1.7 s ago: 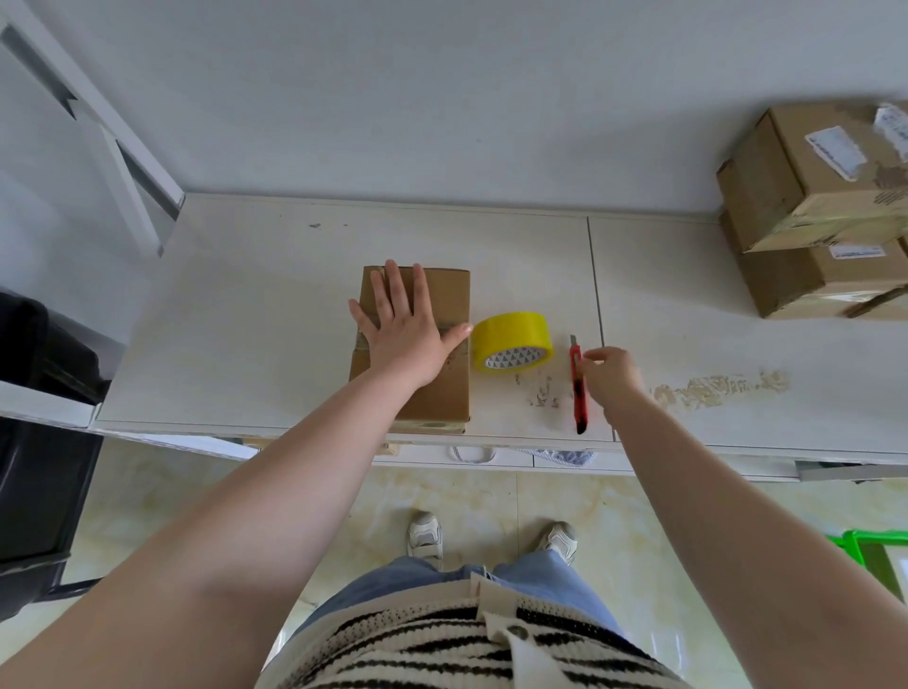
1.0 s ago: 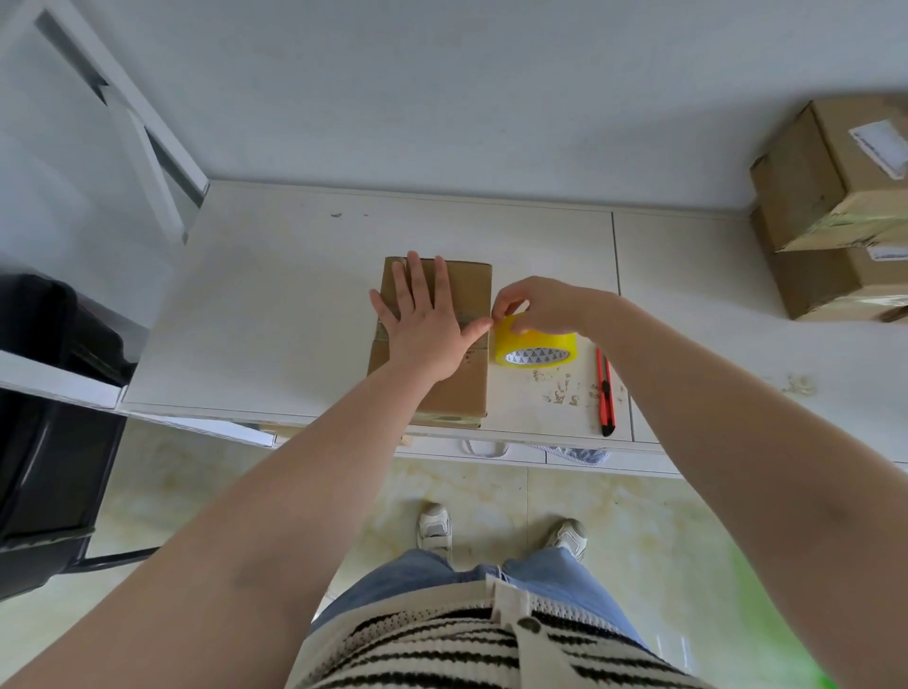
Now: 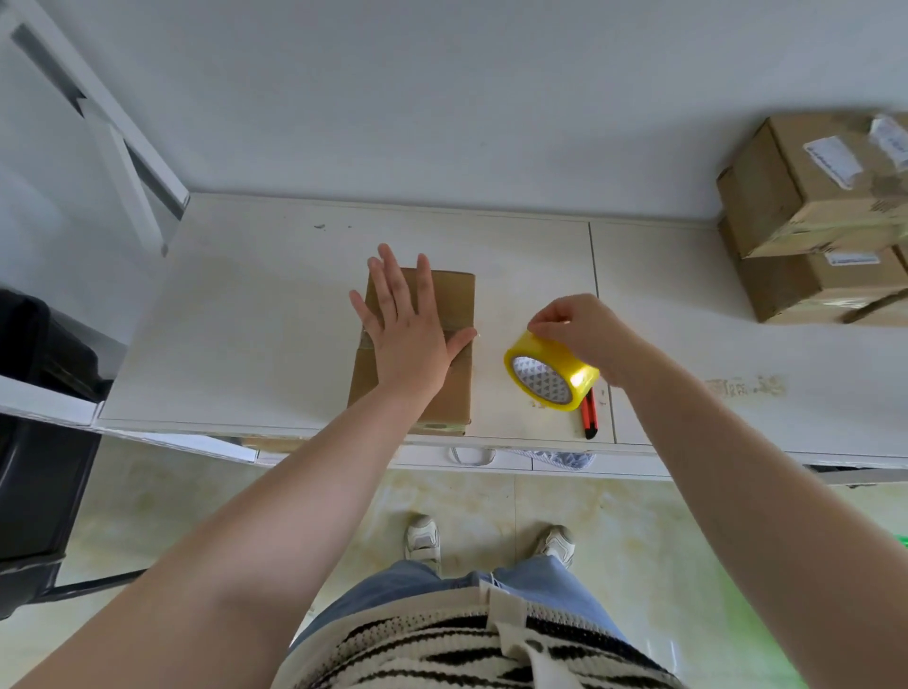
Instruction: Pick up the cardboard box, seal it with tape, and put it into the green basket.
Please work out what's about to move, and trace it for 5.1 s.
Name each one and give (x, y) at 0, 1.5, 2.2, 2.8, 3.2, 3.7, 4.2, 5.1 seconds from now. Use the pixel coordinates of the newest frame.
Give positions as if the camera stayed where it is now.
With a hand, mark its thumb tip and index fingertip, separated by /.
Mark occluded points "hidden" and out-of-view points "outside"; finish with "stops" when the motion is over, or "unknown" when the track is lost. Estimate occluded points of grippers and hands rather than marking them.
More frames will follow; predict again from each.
yellow tape roll: (549, 371) (502, 337) (516, 332) (545, 355) (538, 364) stops
left hand: (473, 324)/(420, 258) (507, 295)/(488, 286) (497, 275)/(494, 292) (427, 268)/(422, 264) (394, 313)/(398, 333) (409, 317)/(414, 333) (411, 321)/(396, 312) (459, 304)/(438, 257)
right hand: (534, 325)/(527, 326) (515, 294)/(506, 294) (536, 282)/(523, 272) (571, 334)/(568, 348) (537, 316)/(534, 290) (469, 314)/(469, 335) (475, 305)/(464, 337) (478, 308)/(465, 344)

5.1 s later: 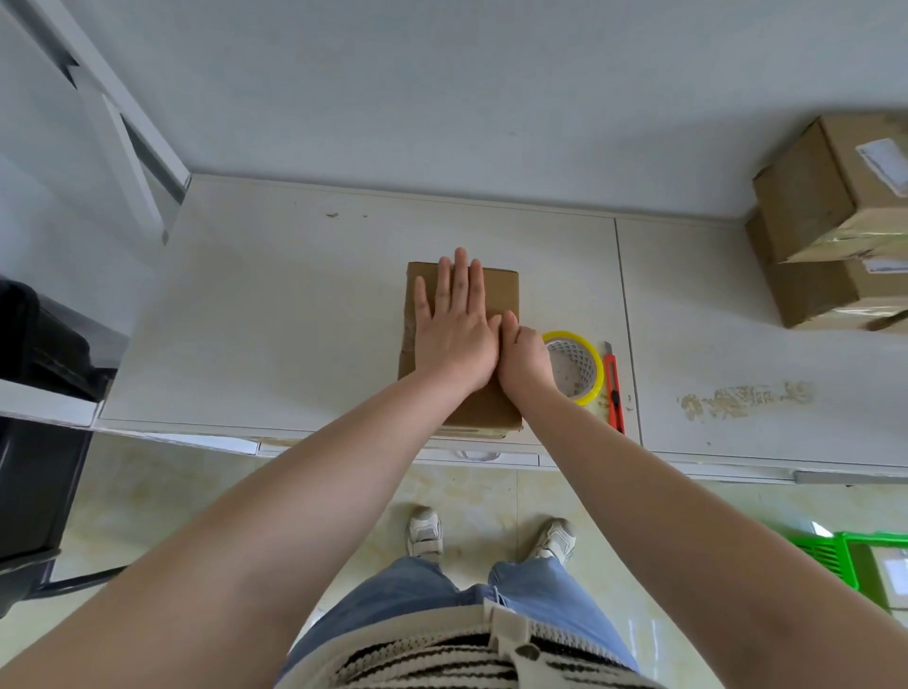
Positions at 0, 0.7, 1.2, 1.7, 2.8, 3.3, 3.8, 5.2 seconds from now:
cardboard box with torn barcode label: (461, 348) (464, 341) (469, 342) (437, 348) (569, 359) (864, 548) outside outside
left hand: (491, 305)/(468, 255) (447, 289)/(415, 259) (479, 298)/(448, 242) (493, 318)/(403, 258) (531, 337)/(539, 336) (833, 518)/(816, 503) outside/(874, 669) outside
right hand: (510, 310)/(493, 347) (466, 327)/(515, 270) (496, 322)/(509, 287) (483, 304)/(453, 299) (619, 349)/(589, 349) (907, 584)/(870, 564) outside outside

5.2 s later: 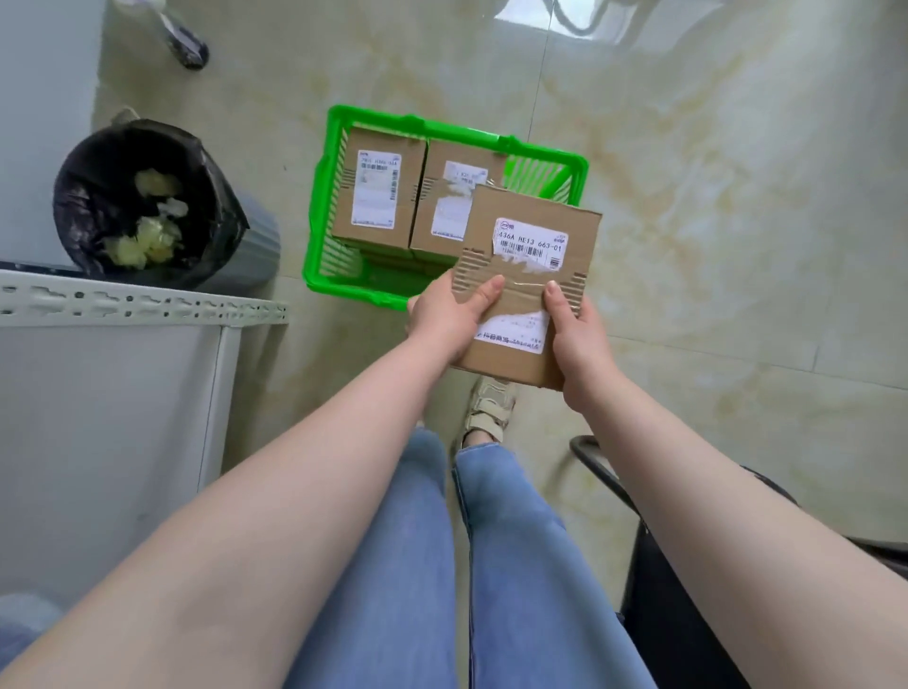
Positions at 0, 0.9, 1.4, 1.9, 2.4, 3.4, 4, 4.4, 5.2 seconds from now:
cardboard box with torn barcode label: (521, 284) (543, 197) (536, 201) (536, 199) (486, 159) (372, 163) (372, 164) (356, 171) (356, 171)
left hand: (513, 263)/(489, 280) (515, 231)/(516, 257) (511, 229)/(510, 257) (516, 224)/(512, 259) (450, 176)/(431, 185) (348, 152)/(339, 184) (348, 170)/(311, 180) (230, 200)/(225, 198) outside
right hand: (546, 284)/(540, 283) (563, 196)/(560, 196) (555, 196)/(554, 197) (553, 195)/(553, 196) (503, 156)/(507, 158) (384, 164)/(412, 165) (382, 162)/(423, 163) (319, 169)/(329, 156) outside

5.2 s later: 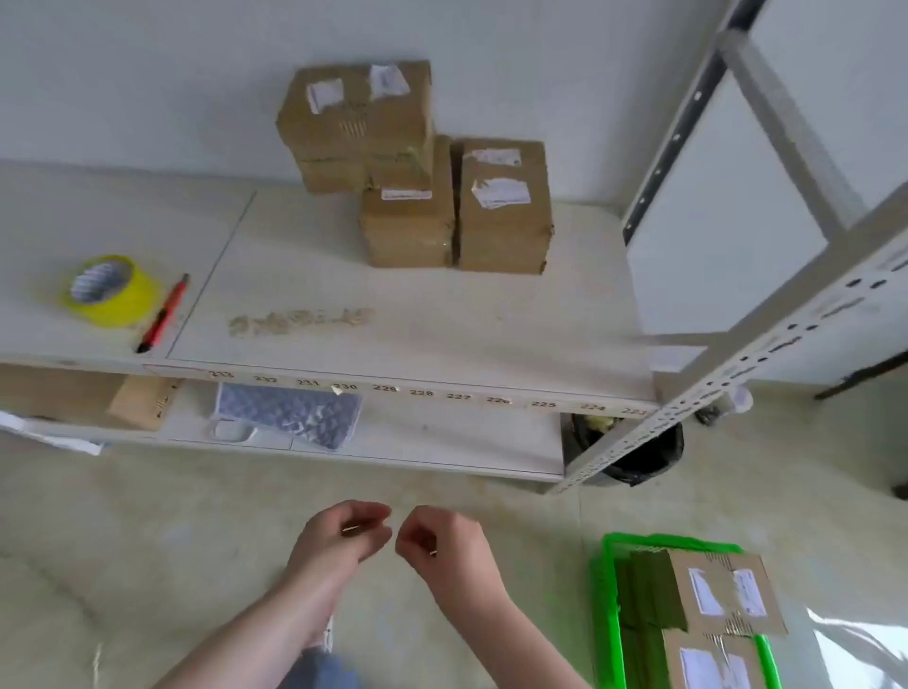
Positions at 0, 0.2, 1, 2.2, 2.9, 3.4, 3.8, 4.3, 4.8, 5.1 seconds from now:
cardboard box with small hole: (359, 124) (359, 124) (359, 124) (341, 108) (24, 142) outside outside outside outside outside
yellow tape roll: (111, 290) (111, 290) (111, 290) (111, 290) (111, 290) (111, 290) (111, 290) (118, 278) outside outside
left hand: (389, 541)/(393, 521) (245, 508)/(243, 503) (154, 332)/(150, 330) (131, 261)/(133, 230) outside outside outside outside outside outside
right hand: (405, 551)/(401, 552) (255, 524)/(240, 510) (167, 345)/(156, 342) (273, 100)/(305, 146) (48, 138)/(86, 146) outside outside/(26, 232) (72, 288)/(93, 277) outside outside

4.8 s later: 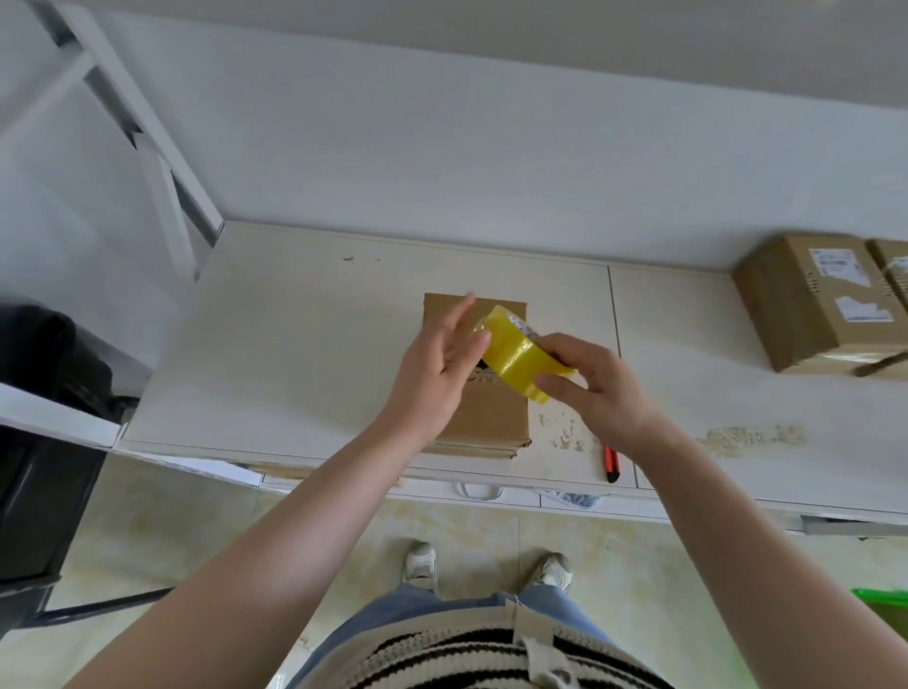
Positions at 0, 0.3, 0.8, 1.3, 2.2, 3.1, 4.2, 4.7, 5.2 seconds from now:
yellow tape roll: (522, 354) (501, 361) (495, 362) (526, 350) (559, 350) (557, 361) (555, 365) (560, 365) (573, 392)
left hand: (485, 330)/(473, 298) (465, 339)/(459, 336) (455, 343)/(452, 350) (450, 321)/(442, 335) (401, 337)/(399, 333) (413, 348)/(409, 360) (427, 334)/(406, 373) (440, 333)/(434, 346) (438, 348)/(415, 337)
right hand: (534, 378)/(525, 366) (514, 387)/(505, 378) (514, 383)/(498, 366) (526, 346)/(522, 348) (518, 317)/(558, 336) (513, 329)/(549, 347) (514, 330)/(547, 346) (518, 328)/(554, 350) (530, 363)/(565, 381)

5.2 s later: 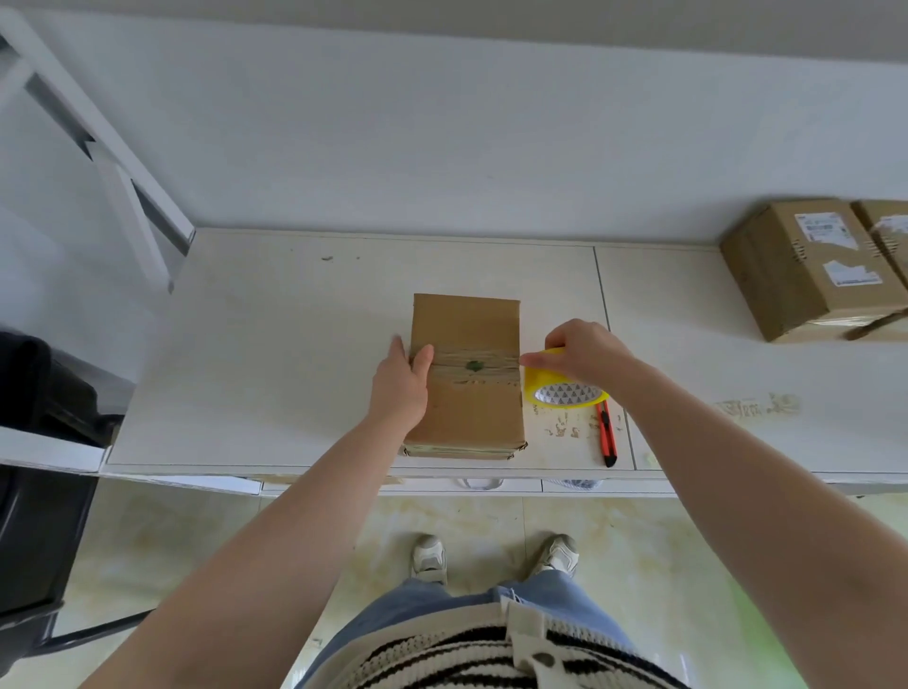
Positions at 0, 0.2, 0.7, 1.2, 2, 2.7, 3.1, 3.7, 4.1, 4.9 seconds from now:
yellow tape roll: (565, 379) (561, 379) (558, 380) (560, 381) (561, 379) (561, 379) (556, 378) (546, 379) stops
red utility knife: (606, 430) (606, 430) (606, 430) (606, 430) (606, 430) (606, 430) (606, 430) (605, 417) (572, 329) (567, 395)
left hand: (424, 345)/(400, 335) (476, 340)/(451, 286) (496, 353)/(474, 295) (520, 351)/(492, 294) (518, 353)/(494, 295) (507, 354)/(479, 295) (505, 352)/(477, 292) (535, 348)/(496, 296) (509, 350)/(466, 299) (506, 353)/(462, 294)
right hand: (519, 354)/(556, 368) (518, 355)/(553, 368) (529, 356)/(555, 370) (532, 355)/(564, 375) (532, 354)/(564, 378) (531, 360)/(555, 369) (535, 357)/(560, 368) (601, 408)/(615, 400) (560, 303)/(563, 332) (539, 361)/(557, 382)

